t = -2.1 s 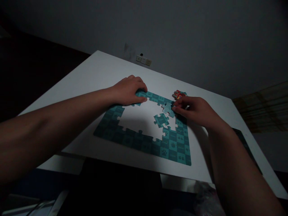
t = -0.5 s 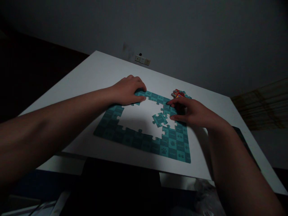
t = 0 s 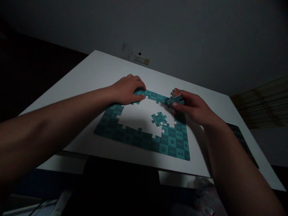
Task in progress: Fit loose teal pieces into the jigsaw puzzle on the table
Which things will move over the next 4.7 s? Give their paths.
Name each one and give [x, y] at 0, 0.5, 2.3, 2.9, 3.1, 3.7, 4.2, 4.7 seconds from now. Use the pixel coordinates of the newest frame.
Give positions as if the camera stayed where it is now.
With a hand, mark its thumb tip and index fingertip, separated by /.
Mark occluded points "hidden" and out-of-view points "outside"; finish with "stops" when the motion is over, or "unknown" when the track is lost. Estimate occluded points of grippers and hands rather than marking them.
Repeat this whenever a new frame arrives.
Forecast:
teal jigsaw piece: [174, 100] [165, 117] hidden [168, 118] [165, 118] [172, 118] [178, 118] [177, 119]
right hand: [166, 106]/[173, 107] [165, 121]/[164, 118] unknown

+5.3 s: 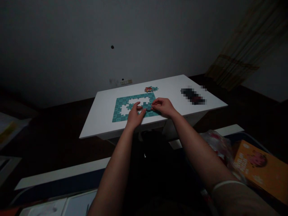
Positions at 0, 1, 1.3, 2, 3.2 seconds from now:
teal jigsaw piece: [147, 107] [124, 108] [123, 109] [130, 109] [119, 105]
left hand: [145, 110]/[141, 103] [124, 106]/[120, 104] [122, 110]/[119, 108] [129, 112]/[128, 111] [118, 106]/[116, 107]
right hand: [148, 107]/[153, 104] [153, 102]/[155, 102] stops

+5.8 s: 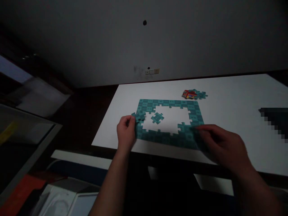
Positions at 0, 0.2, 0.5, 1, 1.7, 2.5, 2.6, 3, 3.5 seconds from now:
teal jigsaw piece: [139, 116] [146, 118] [147, 115] [149, 118] [152, 116] hidden hidden hidden hidden
left hand: [135, 115]/[134, 120] [141, 115]/[140, 120] [144, 113]/[142, 119] [146, 116]/[141, 119] [152, 127]/[153, 118] [157, 132]/[161, 123] [157, 131]/[160, 123] [155, 129]/[157, 118] [155, 127]/[154, 116]
right hand: [199, 132]/[194, 132] [195, 138]/[189, 136] [194, 141]/[188, 146] [193, 139]/[190, 147] [196, 129]/[191, 131] [187, 162]/[184, 154] [188, 161]/[185, 154] [191, 160]/[189, 155] [206, 178]/[202, 184]

